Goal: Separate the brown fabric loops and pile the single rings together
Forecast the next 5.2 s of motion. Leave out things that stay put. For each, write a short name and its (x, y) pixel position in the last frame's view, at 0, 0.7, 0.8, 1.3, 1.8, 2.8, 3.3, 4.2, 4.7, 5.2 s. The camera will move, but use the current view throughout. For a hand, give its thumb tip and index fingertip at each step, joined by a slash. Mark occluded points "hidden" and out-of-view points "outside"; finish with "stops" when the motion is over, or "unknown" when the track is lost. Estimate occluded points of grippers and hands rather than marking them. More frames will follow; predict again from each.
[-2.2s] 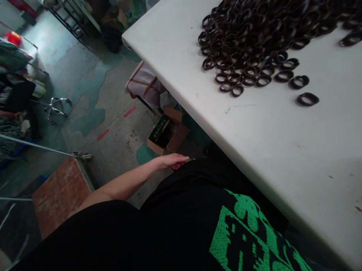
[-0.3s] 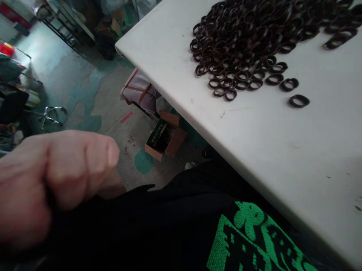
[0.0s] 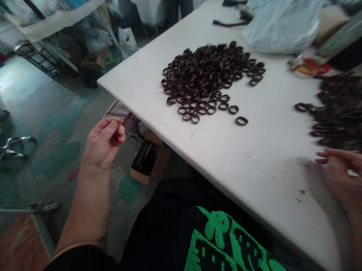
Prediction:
brown fabric loop: hidden hidden hidden hidden outside (329, 172) (331, 169) (332, 164) (321, 163) (319, 163)
left hand: (121, 124)/(123, 124) (256, 121)/(260, 124) (252, 106)/(257, 108) (319, 164)/(328, 167) (325, 167)/(328, 168) (353, 175)/(332, 174) (340, 167)/(313, 162) (323, 155)/(315, 154) (319, 164)/(313, 160) (304, 158)/(312, 160)
right hand: (337, 155)/(331, 147) outside outside outside outside (320, 179)/(319, 153) (341, 173)/(333, 165) (345, 176)/(337, 172) (330, 168)/(330, 169) (332, 169)/(327, 167)

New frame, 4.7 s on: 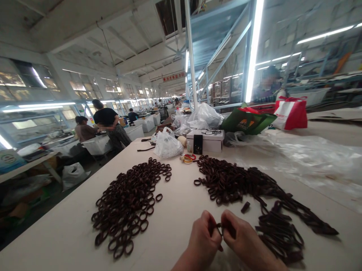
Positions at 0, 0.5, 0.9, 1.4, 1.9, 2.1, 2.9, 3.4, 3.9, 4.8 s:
brown fabric loop: hidden hidden hidden hidden (243, 216) (239, 213) (222, 229) (216, 230) (220, 226) (207, 212)
left hand: (219, 231)/(215, 229) (213, 229)/(218, 227) (224, 230)/(216, 227) (163, 194)/(153, 185) (194, 209)/(192, 201) (199, 212)/(197, 204) (227, 239)/(220, 236) (214, 227)/(213, 227) (216, 229)/(214, 227) (210, 217)/(204, 217)
right hand: (226, 229)/(225, 230) (226, 229)/(224, 230) (225, 226)/(223, 227) (250, 210)/(242, 210) (249, 216)/(239, 214) (243, 215)/(237, 216) (222, 229)/(217, 225) (223, 239)/(222, 239) (225, 229)/(224, 227) (224, 220)/(220, 213)

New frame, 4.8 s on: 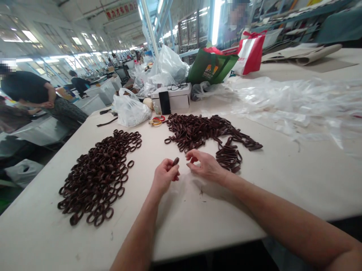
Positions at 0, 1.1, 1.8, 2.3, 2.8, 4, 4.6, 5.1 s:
brown fabric loop: (175, 162) (145, 139) stops
brown fabric loop: hidden (192, 154) (187, 168) (187, 172) (189, 171) (184, 172) (184, 165) (168, 161)
left hand: (178, 165)/(174, 167) (181, 169)/(181, 162) (187, 169)/(183, 170) (187, 177)/(188, 176) (190, 176)/(186, 177) (183, 171)/(180, 171) (179, 169)/(177, 169) (164, 165)/(163, 160)
right hand: (190, 163)/(187, 159) (197, 154)/(190, 152) (188, 166)/(189, 175) (189, 168)/(178, 163) (191, 168)/(185, 167) (189, 173)/(188, 173) (191, 166)/(188, 165) (191, 163)/(184, 158)

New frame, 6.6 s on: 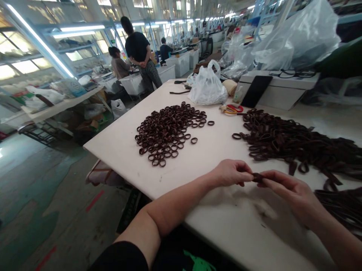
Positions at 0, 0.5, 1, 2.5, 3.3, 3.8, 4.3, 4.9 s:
brown fabric loop: (257, 178) (253, 178) (254, 179) (194, 138) stops
left hand: (253, 179)/(252, 177) (250, 179)/(250, 177) (249, 179)/(250, 177) (255, 176)/(254, 166) (267, 185)/(253, 181) (259, 186)/(256, 183) (254, 181)/(254, 179) (247, 178)/(253, 173)

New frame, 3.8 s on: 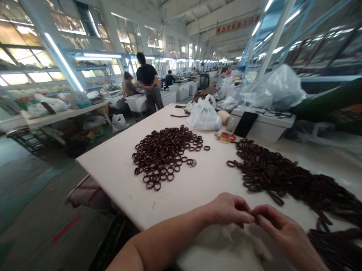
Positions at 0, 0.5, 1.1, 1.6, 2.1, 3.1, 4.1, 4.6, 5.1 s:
brown fabric loop: (253, 215) (250, 213) (250, 208) (223, 176) (202, 148) stops
brown fabric loop: hidden hidden hidden hidden hidden (289, 208) (253, 223) (252, 216) (256, 218)
left hand: (252, 220)/(249, 216) (248, 214)/(248, 211) (241, 210)/(246, 204) (225, 181)/(221, 175) (221, 179)/(216, 162) (242, 206)/(248, 197) (258, 222)/(261, 223) (255, 217)/(246, 212) (254, 223)/(250, 219)
right hand: (255, 215)/(253, 215) (255, 215)/(258, 222) (260, 214)/(256, 215) (300, 213)/(302, 217) unknown

